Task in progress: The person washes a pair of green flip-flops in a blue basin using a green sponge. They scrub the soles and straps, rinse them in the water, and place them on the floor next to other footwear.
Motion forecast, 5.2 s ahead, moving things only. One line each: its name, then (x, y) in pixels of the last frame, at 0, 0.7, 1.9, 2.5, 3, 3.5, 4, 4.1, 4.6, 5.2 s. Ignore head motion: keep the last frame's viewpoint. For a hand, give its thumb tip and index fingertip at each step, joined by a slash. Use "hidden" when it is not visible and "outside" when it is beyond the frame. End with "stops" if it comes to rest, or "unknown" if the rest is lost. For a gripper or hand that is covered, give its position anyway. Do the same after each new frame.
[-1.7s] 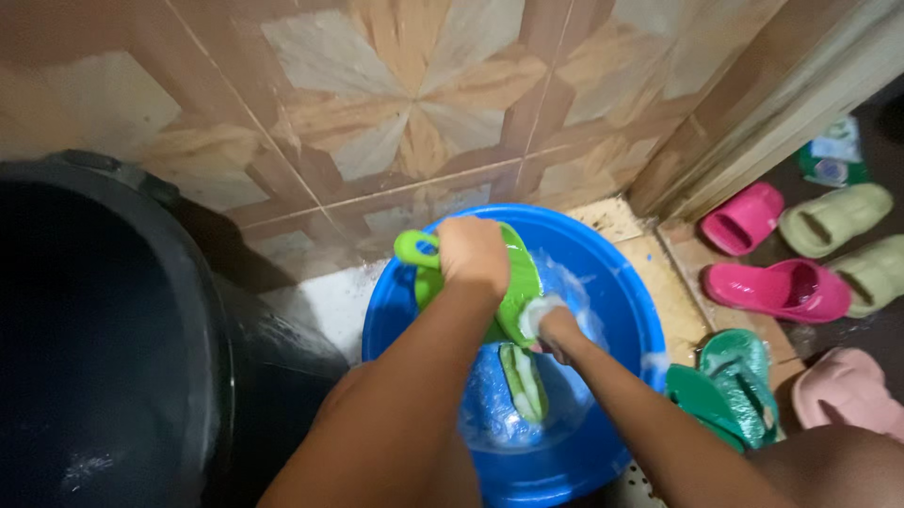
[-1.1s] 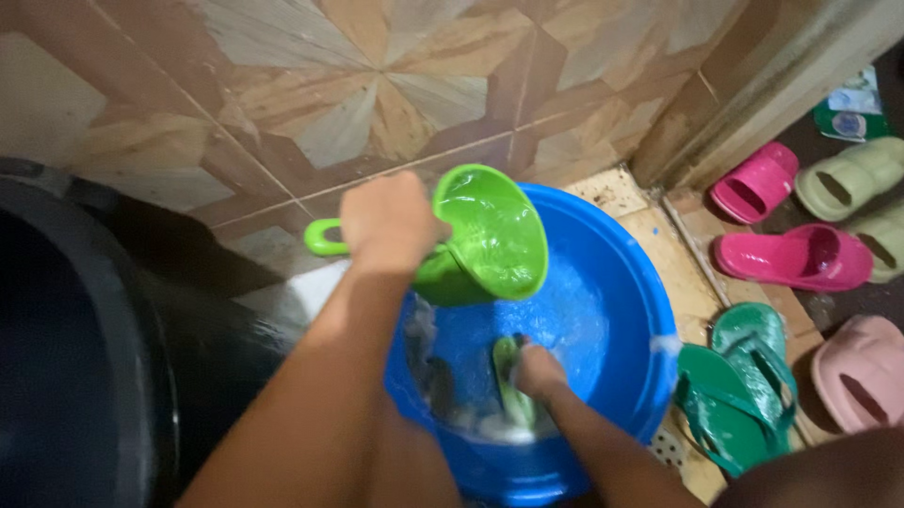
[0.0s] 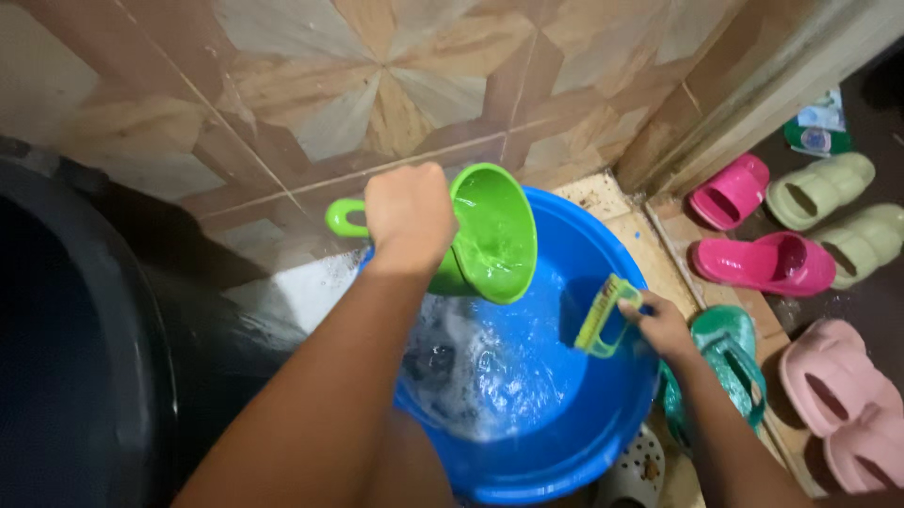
green plastic water dipper: (483, 236) (475, 241) (490, 260) (503, 197) (515, 158) outside outside outside outside outside
light green scrub brush: (607, 316) (524, 193) (610, 331) (527, 343) stops
blue plastic basin: (508, 346) (624, 297) (516, 354) (525, 351) stops
left hand: (432, 202)/(432, 204) (424, 192)/(427, 200) (450, 218)/(450, 226) (479, 239)/(473, 238) (490, 229)/(477, 226) (389, 171)/(380, 169) outside outside outside outside
right hand: (625, 299)/(627, 297) (550, 188)/(567, 170) (616, 314)/(628, 311) (512, 266)/(502, 264) (556, 201)/(537, 194) (574, 49)/(548, 60) outside outside (107, 312)/(110, 294) (6, 304)/(15, 291)

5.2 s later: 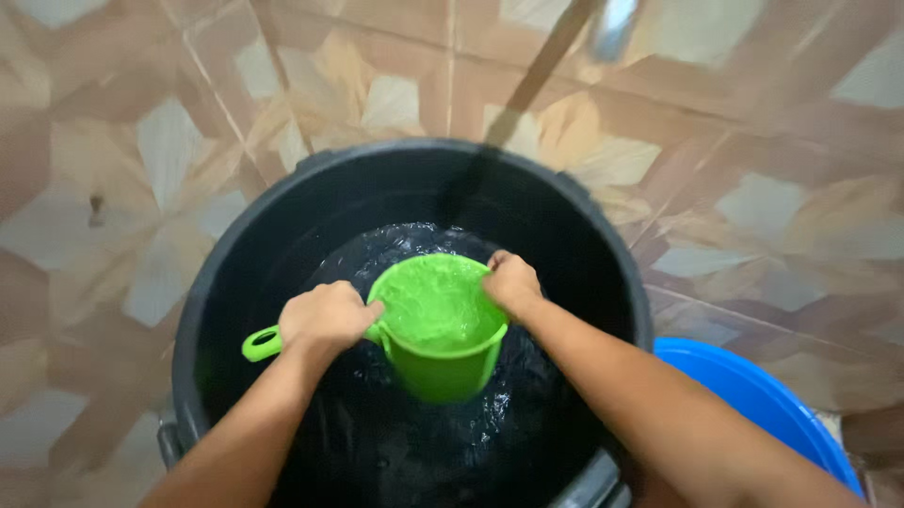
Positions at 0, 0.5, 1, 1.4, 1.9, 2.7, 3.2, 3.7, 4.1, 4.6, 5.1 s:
green plastic water dipper: (439, 325) (548, 229) (876, 328) (857, 471) (706, 455) (746, 417) (839, 417) (808, 247) (409, 233) (440, 358) (453, 323)
left hand: (382, 309)/(357, 323) (474, 192)/(431, 203) (780, 273)/(720, 270) (812, 408)/(757, 383) (726, 400)/(714, 390) (788, 462)/(784, 457) (835, 455)/(828, 454) (756, 321)/(734, 307) (345, 333)/(322, 316) (391, 402)/(381, 392) (403, 312)/(371, 342)
right hand: (491, 278)/(489, 274) (612, 178)/(609, 168) outside outside (735, 499)/(728, 490) (673, 467)/(667, 462) (743, 478)/(740, 477) (820, 300)/(812, 290) (509, 264)/(504, 248) (490, 349)/(494, 342) (515, 299)/(516, 304)

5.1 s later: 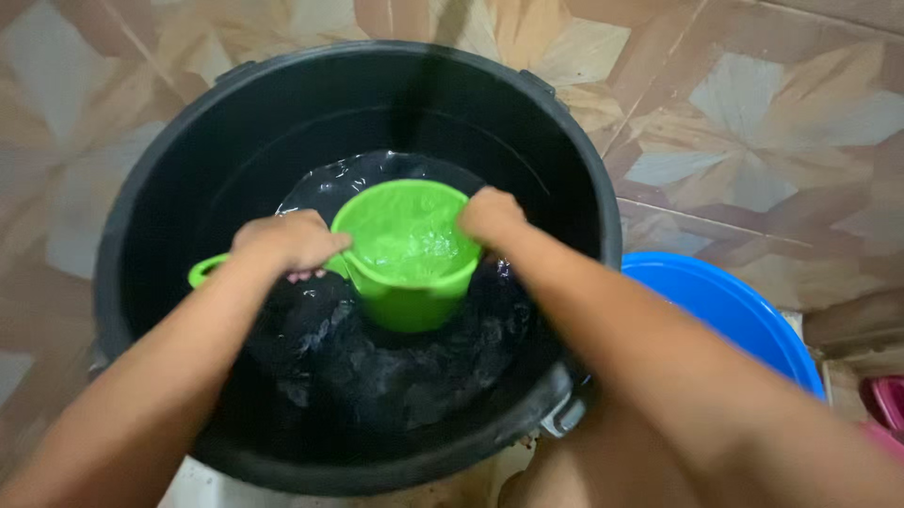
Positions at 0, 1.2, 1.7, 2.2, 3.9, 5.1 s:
green plastic water dipper: (408, 254) (802, 313) (708, 368) (727, 332) hidden hidden
green flip-flop: outside outside outside outside outside (662, 468)
left hand: (352, 245)/(320, 278) (737, 285)/(691, 296) (686, 333)/(678, 335) (726, 405)/(723, 381) outside (635, 447)/(602, 412)
right hand: (474, 224)/(476, 231) outside/(896, 323) (699, 404)/(697, 386) (701, 379)/(690, 377) outside (653, 477)/(674, 457)

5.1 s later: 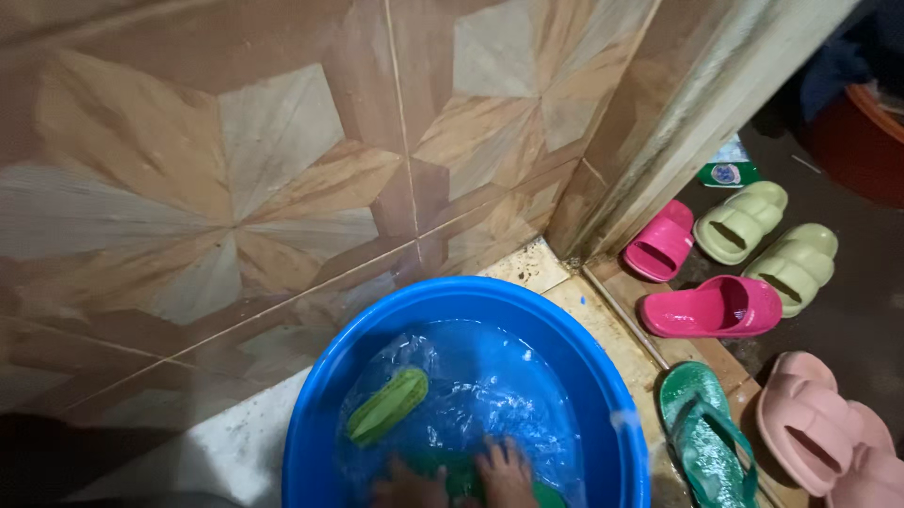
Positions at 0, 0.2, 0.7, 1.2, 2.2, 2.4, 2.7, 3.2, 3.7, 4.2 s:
light green scrub brush: (387, 405) (387, 405) (470, 363) (455, 445) (519, 398) (454, 442) (510, 399) (514, 398) (460, 451) (474, 504)
green flip-flop: (466, 483) (516, 483) (480, 448) (461, 429) (461, 437) (464, 422) (459, 431) (452, 422) (461, 422) (444, 450)
left hand: (442, 465)/(394, 456) (441, 469)/(400, 459) (438, 464)/(405, 449) (420, 454)/(388, 450) (423, 451)/(391, 442) (421, 452)/(388, 443) (422, 451)/(387, 443) (410, 429)/(361, 445) (409, 415)/(403, 424) (440, 416)/(382, 448)
right hand: (462, 507)/(472, 455) (458, 429)/(451, 401) (460, 381)/(485, 353) (459, 463)/(467, 417) (505, 412)/(536, 386) (461, 467)/(481, 420) (500, 417)/(521, 390) (496, 406)/(533, 383) (445, 468)/(473, 429) outside/(486, 471)

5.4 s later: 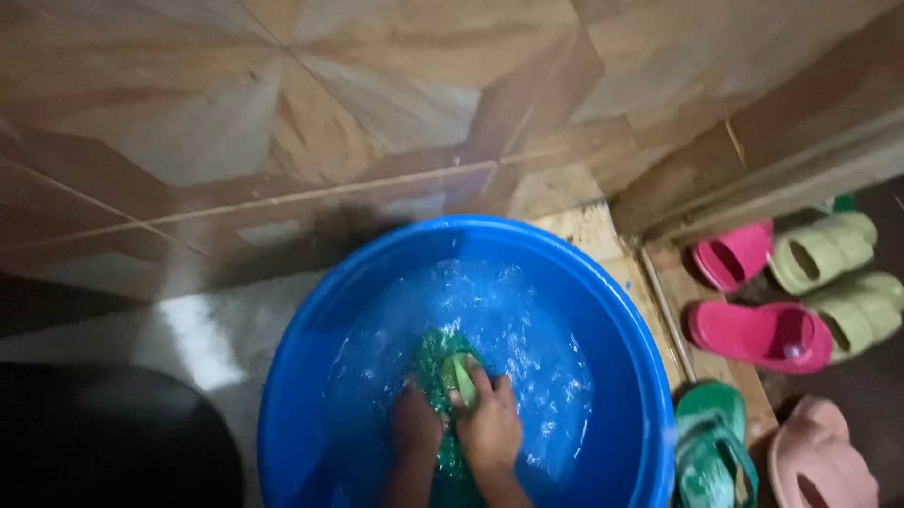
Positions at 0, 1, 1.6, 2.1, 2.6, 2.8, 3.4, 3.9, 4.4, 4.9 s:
light green scrub brush: (459, 380) (480, 413) (505, 437) (550, 445) outside outside (514, 466) (513, 448) (482, 429) (460, 447)
green flip-flop: (449, 402) (474, 415) (485, 410) (519, 425) (523, 485) outside (490, 419) (506, 399) (502, 395) (493, 401)
left hand: (436, 404)/(416, 380) (441, 388)/(432, 374) (472, 394)/(456, 358) (506, 413)/(496, 393) (513, 464)/(502, 455) (518, 495)/(498, 464) (479, 409)/(491, 361) (480, 428)/(462, 384) (465, 408)/(465, 377) (464, 399)/(457, 377)
right hand: (455, 396)/(471, 360) (469, 421)/(488, 386) (495, 442)/(521, 415) (549, 441)/(576, 424) outside/(591, 500) outside (496, 480)/(530, 451) (497, 451)/(530, 425) (467, 455)/(504, 403) (438, 471)/(488, 424)

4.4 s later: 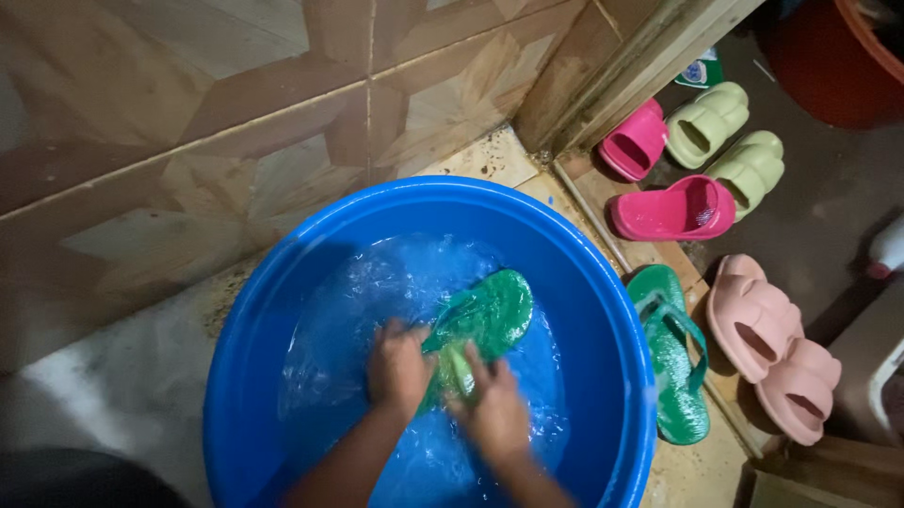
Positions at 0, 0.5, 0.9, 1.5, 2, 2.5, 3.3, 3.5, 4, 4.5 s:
light green scrub brush: (456, 371) (440, 395) (457, 371) (459, 379) (444, 457) (774, 390) (725, 382) (721, 376) (670, 398) (637, 472)
green flip-flop: (466, 334) (460, 344) (460, 340) (462, 338) (465, 350) (531, 311) (630, 404) stops
left hand: (435, 358)/(426, 329) (433, 351)/(419, 334) (414, 345)/(410, 337) (426, 352)/(409, 333) (439, 394)/(399, 347) (480, 351)/(470, 340) (597, 432)/(573, 408) (598, 442)/(572, 421) (580, 440)/(560, 410) (582, 421)/(564, 410)
right hand: (449, 400)/(469, 340) (426, 425)/(460, 365) (436, 387)/(476, 341) (439, 395)/(482, 352) (423, 476)/(443, 432) (746, 367)/(741, 335) (728, 364)/(748, 354) (703, 410)/(730, 387) (644, 433)/(680, 380) outside/(652, 436)

